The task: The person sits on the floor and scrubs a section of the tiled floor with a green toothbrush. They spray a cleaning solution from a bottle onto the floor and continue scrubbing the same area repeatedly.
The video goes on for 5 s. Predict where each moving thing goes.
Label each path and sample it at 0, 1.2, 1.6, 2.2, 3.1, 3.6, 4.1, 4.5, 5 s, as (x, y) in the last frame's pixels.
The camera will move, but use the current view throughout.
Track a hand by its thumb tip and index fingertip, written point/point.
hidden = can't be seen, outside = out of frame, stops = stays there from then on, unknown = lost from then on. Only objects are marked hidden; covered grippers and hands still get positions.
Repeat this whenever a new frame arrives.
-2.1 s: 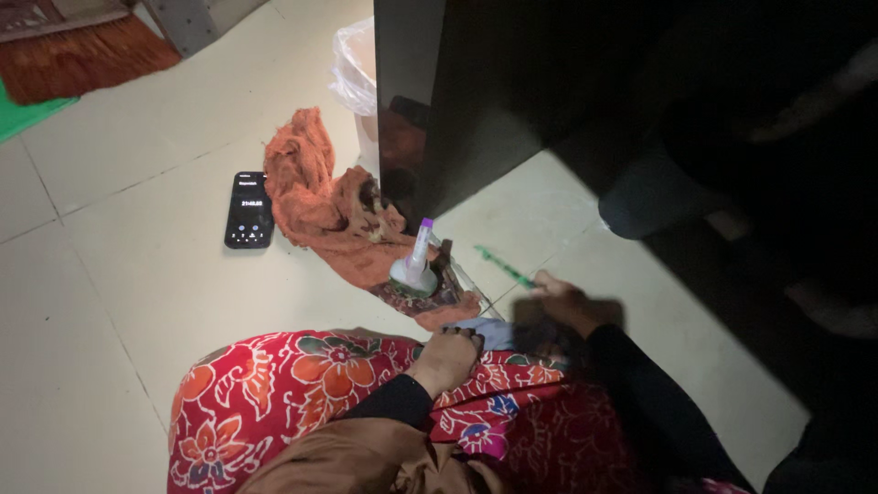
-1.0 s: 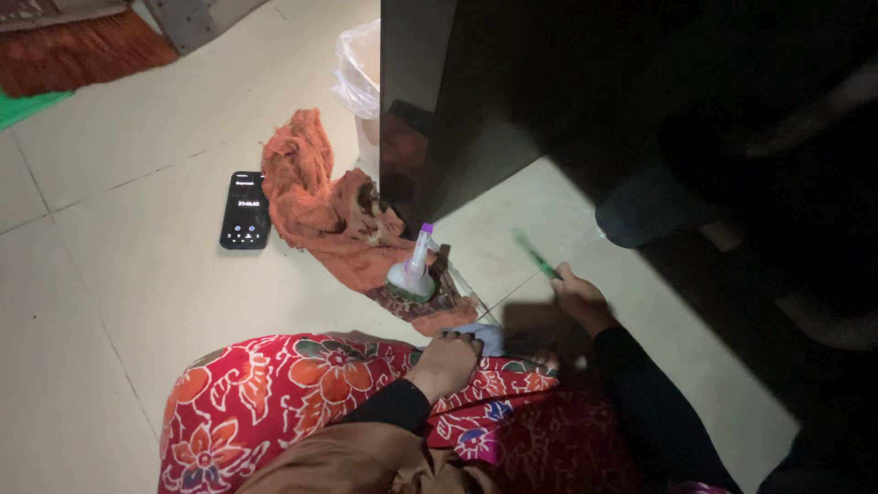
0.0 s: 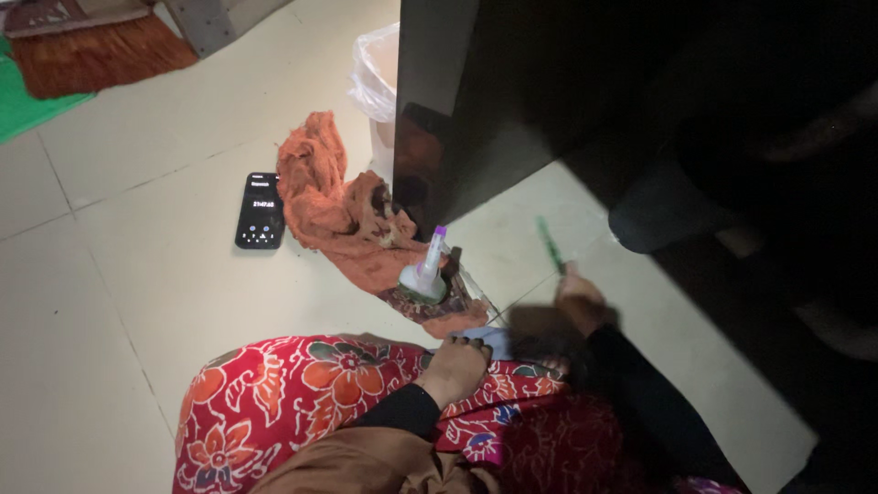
green toothbrush: (551, 247) (522, 252) (511, 238) (512, 236) (507, 240) (507, 234) (504, 240) stops
left hand: (476, 370)/(480, 358) (478, 370)/(481, 354) (478, 368)/(481, 357) (477, 366)/(482, 354) (474, 364)/(480, 353) (476, 364)/(483, 349) (487, 350)/(487, 331) stops
right hand: (555, 277)/(557, 268) (537, 276)/(538, 267) (522, 264)/(521, 257) (523, 265)/(523, 257) (515, 265)/(516, 257) (516, 266)/(518, 259) (513, 271)/(514, 259) (515, 267)/(518, 255) (522, 267)/(524, 253)

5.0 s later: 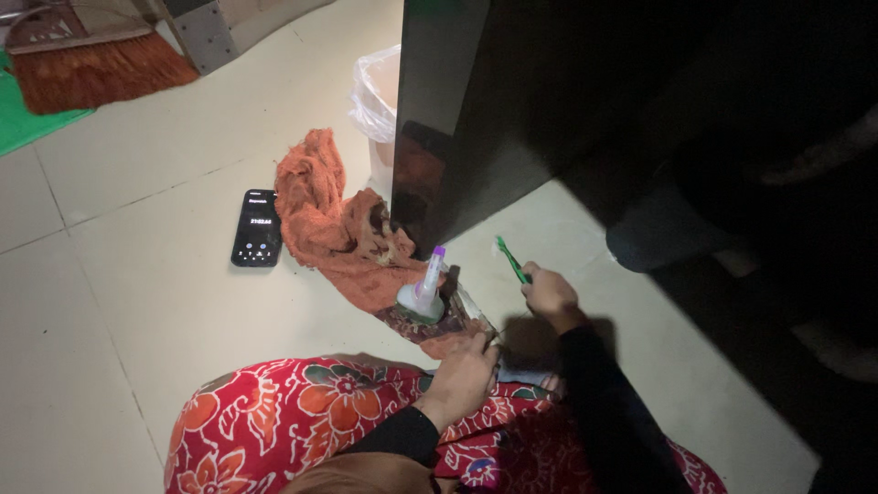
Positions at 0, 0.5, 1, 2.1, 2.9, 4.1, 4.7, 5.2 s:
green toothbrush: (513, 262) (514, 272) (506, 281) (497, 275) (510, 302) (527, 253) (520, 267) (528, 262)
right hand: (525, 289)/(526, 275) (530, 300)/(527, 284) (543, 308)/(529, 291) (519, 297)/(514, 279) (556, 314)/(551, 298) (523, 303)/(517, 275) (547, 293)/(541, 277) (540, 295)/(537, 276)

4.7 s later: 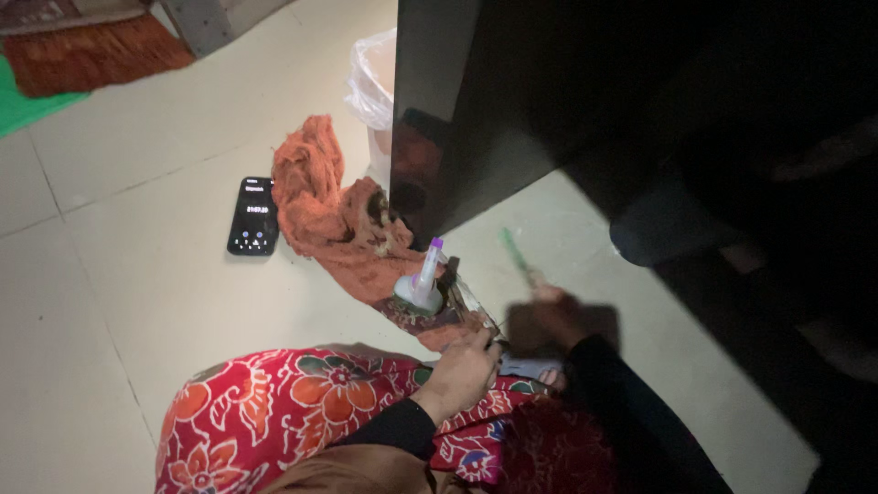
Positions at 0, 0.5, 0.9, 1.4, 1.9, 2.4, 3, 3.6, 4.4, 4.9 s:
green toothbrush: (519, 258) (527, 253) (493, 263) (503, 263) (525, 254) (526, 257) (533, 249) (506, 260) (501, 260) (555, 253)
right hand: (545, 284)/(540, 269) (538, 286)/(536, 268) (519, 289)/(516, 268) (529, 291)/(527, 271) (542, 285)/(543, 263) (546, 284)/(547, 270) (542, 286)/(538, 269) (532, 288)/(524, 270) (519, 287)/(515, 269) (549, 293)/(555, 274)

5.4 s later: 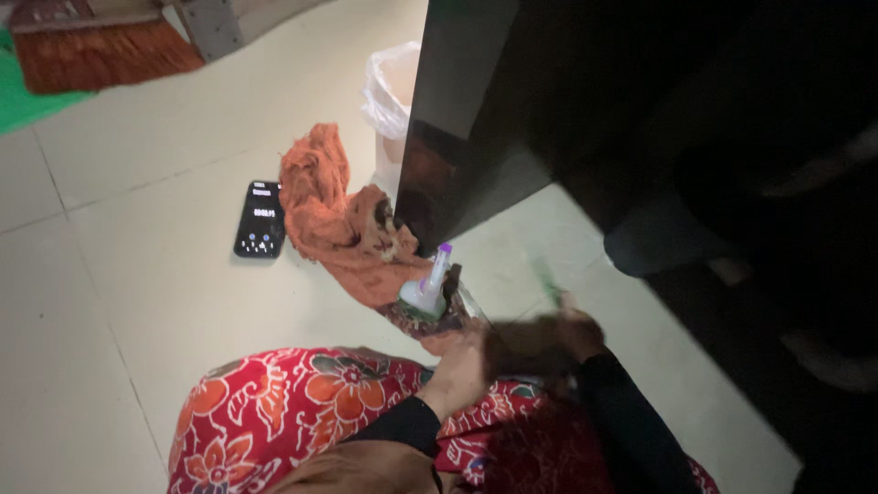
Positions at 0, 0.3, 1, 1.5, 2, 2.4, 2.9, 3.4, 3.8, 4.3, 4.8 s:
green toothbrush: (549, 284) (520, 288) (623, 318) (680, 329) (690, 331) (689, 334) (763, 403) (663, 402) (600, 346) (672, 434) (818, 479)
spray bottle with purple nozzle: (427, 290) (427, 290) (446, 288) (510, 365) (504, 363) (499, 367) (487, 356) (467, 367) (508, 386) (510, 463) outside
left hand: (486, 363)/(488, 335) (476, 357)/(478, 331) (459, 286)/(435, 250) (527, 370)/(533, 333) (520, 368)/(521, 343) (521, 369)/(521, 346) (511, 355)/(505, 331) (479, 360)/(479, 336) (517, 355)/(500, 324) (539, 389)/(513, 341) outside/(459, 446)
right hand: (552, 313)/(557, 297) (539, 317)/(541, 300) (620, 352)/(604, 344) (664, 359)/(649, 347) (670, 360)/(657, 347) (668, 362)/(657, 356) (733, 449)/(716, 426) (670, 447)/(647, 429) (596, 384)/(588, 381) (694, 491)/(670, 488) outside

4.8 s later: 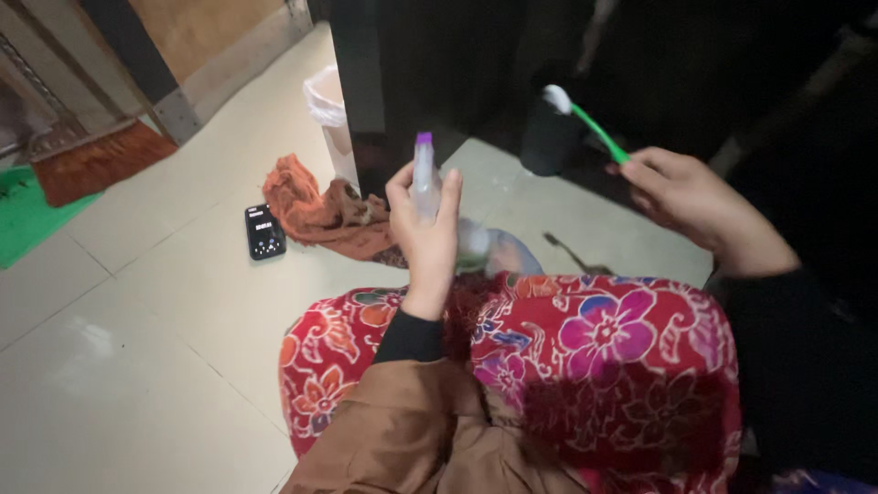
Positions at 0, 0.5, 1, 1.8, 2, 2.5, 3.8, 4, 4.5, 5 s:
green toothbrush: (595, 132) (569, 149) (547, 210) (545, 218) (540, 220) (509, 235) (510, 235) (508, 245) (511, 239) (468, 257)
spray bottle with purple nozzle: (439, 206) (441, 196) (420, 194) (420, 210) stops
left hand: (453, 175)/(422, 166) (440, 175)/(434, 190) (426, 210)/(407, 197) (441, 239)/(418, 245) (464, 243)/(456, 246) (454, 245)/(447, 243) (477, 284)/(485, 262) (472, 286)/(481, 267) (466, 297)/(467, 291) (475, 327)/(473, 318)
right hand: (626, 168)/(616, 179) (596, 167)/(594, 181) (568, 229)/(565, 233) (561, 237)/(561, 235) (558, 238)/(559, 233) (536, 252)/(532, 241) (533, 252)/(531, 248) (538, 256)/(543, 259) (530, 257)/(533, 263) (500, 268)/(484, 255)

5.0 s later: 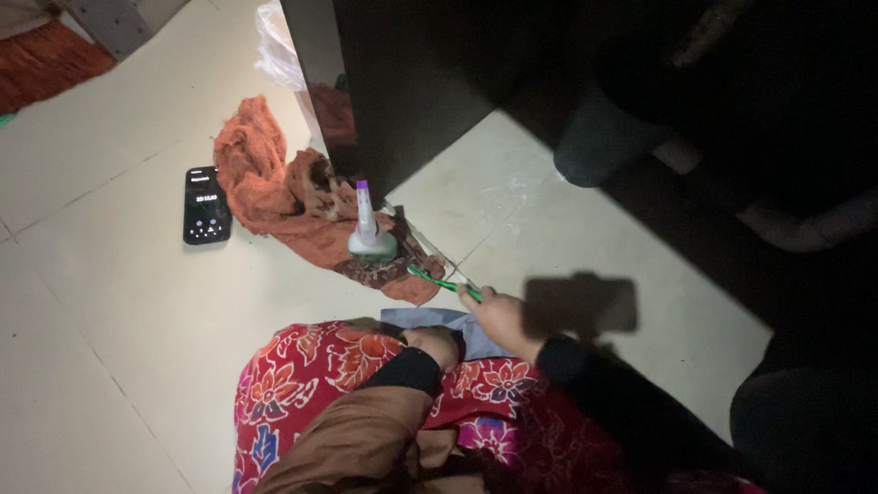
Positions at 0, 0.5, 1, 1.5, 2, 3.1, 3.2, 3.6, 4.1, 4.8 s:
green toothbrush: (446, 284) (441, 300) (546, 238) (555, 255) (543, 243) (569, 212) (554, 214) (558, 204) (486, 231) (520, 237)
left hand: (445, 369)/(446, 351) (444, 372)/(447, 355) (466, 320)/(454, 315) (440, 283)/(436, 274) (451, 275)/(449, 265) (452, 275)/(451, 266) (452, 275)/(451, 264) (451, 275)/(451, 265) (452, 274)/(452, 266) (448, 284)/(443, 271)
right hand: (485, 305)/(467, 284) (480, 319)/(465, 303) (556, 261)/(550, 251) (575, 300)/(563, 275) (573, 280)/(571, 260) (576, 240)/(578, 247) (580, 234)/(580, 258) (563, 229)/(570, 243) (530, 241)/(536, 245) (546, 258)/(548, 256)

